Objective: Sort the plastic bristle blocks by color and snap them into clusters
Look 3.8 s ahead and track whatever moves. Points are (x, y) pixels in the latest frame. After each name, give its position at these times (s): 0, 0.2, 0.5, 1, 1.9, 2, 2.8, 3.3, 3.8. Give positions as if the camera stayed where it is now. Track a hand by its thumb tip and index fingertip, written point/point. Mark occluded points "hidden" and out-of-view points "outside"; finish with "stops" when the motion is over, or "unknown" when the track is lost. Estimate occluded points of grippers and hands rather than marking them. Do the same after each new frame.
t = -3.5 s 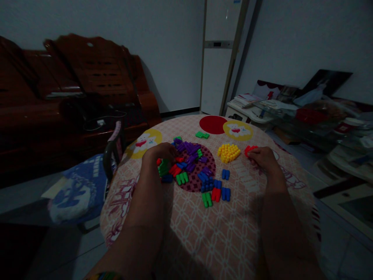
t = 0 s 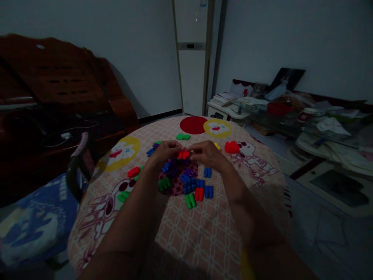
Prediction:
red bristle block: (184, 155) (183, 156) (211, 144) (230, 148) (226, 152) (226, 152) hidden hidden hidden
red bristle block: (133, 172) (133, 172) (133, 172) (133, 172) (133, 172) (130, 175) (174, 152) (197, 145) hidden
cluster of red bristle blocks: (232, 147) (232, 147) (231, 147) (231, 147) (225, 151) (225, 151) (230, 147) (230, 147) hidden
left hand: (186, 150)/(182, 152) (187, 150)/(183, 152) (186, 146)/(182, 149) (185, 146)/(181, 149) (138, 169)/(137, 163) (139, 172)/(140, 166) (176, 147)/(176, 146) (188, 146)/(187, 147) (189, 146)/(187, 147)
right hand: (193, 157)/(188, 153) (186, 159)/(181, 156) (211, 148)/(210, 148) (233, 154)/(232, 153) (226, 144)/(226, 146) (226, 144)/(226, 146) (183, 159)/(180, 147) (198, 151)/(200, 147) unknown

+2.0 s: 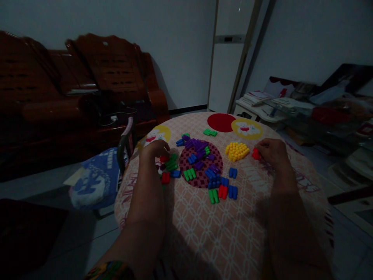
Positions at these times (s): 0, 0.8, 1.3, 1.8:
red bristle block: (164, 159) (209, 145) (232, 142) hidden
cluster of red bristle blocks: (256, 154) (265, 150) (265, 150) hidden
left hand: (168, 158)/(169, 153) (207, 141)/(206, 140) (219, 142)/(217, 143) (219, 142)/(216, 143)
right hand: (257, 146)/(257, 149) (211, 154)/(209, 142) (227, 148)/(229, 144) unknown

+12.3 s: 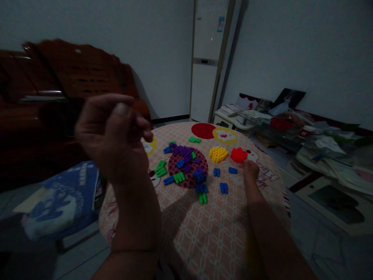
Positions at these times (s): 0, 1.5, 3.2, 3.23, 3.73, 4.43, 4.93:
left hand: (121, 111)/(125, 105) (193, 168)/(194, 169) (233, 162)/(232, 158) (233, 162)/(232, 157) (237, 161)/(236, 158) (244, 182)/(247, 170) (254, 247)/(257, 225)
right hand: (245, 162)/(241, 163) (230, 165)/(230, 164) (244, 161)/(242, 162) (244, 161)/(243, 162) (243, 160)/(242, 158) (246, 164)/(246, 157) (249, 180)/(245, 175)

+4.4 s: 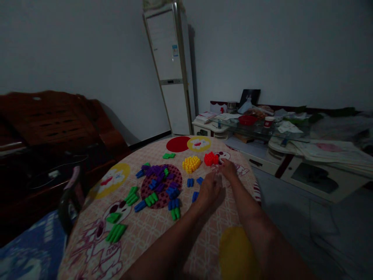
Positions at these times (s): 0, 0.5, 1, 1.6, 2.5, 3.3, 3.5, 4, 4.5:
green bristle block: (169, 156) (169, 156) (169, 156) (169, 156) (169, 156) (172, 154) (172, 160) (170, 179) (167, 186)
left hand: (217, 186)/(218, 173) (232, 251)/(233, 226) (233, 250)/(234, 227) (235, 252)/(234, 233) (191, 200)/(193, 189) (175, 157)/(172, 150) (175, 159)/(174, 156) (173, 180)/(173, 179) (169, 187)/(172, 183)
right hand: (221, 167)/(220, 160) (224, 181)/(220, 177) (224, 181)/(221, 178) (224, 181)/(222, 179) (224, 182)/(222, 180) (224, 183)/(221, 181) (224, 181)/(222, 181) (209, 184)/(208, 176) (195, 192)/(193, 186)

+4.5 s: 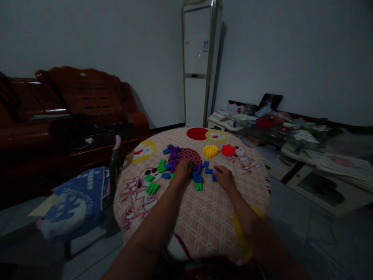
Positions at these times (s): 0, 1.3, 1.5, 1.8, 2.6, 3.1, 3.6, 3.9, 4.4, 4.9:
blue bristle block: (214, 177) (241, 163) stops
blue bristle block: hidden (200, 168) (203, 164) (215, 166) (239, 163) stops
blue bristle block: (206, 163) (206, 163) (206, 163) (206, 163) (206, 163) (206, 163) (218, 160) (226, 158) (236, 159) (238, 161)
left hand: (191, 165)/(193, 162) (203, 170)/(202, 167) (205, 165)/(204, 162) (215, 169)/(216, 165) (239, 169)/(238, 166) (229, 170)/(231, 164) (208, 164)/(210, 161) (226, 161)/(228, 156) (234, 164)/(238, 161) (235, 163)/(239, 159)
right hand: (212, 172)/(211, 168) (243, 163)/(240, 164) (244, 163)/(245, 161) (247, 164)/(245, 161) (245, 165)/(242, 160) stops

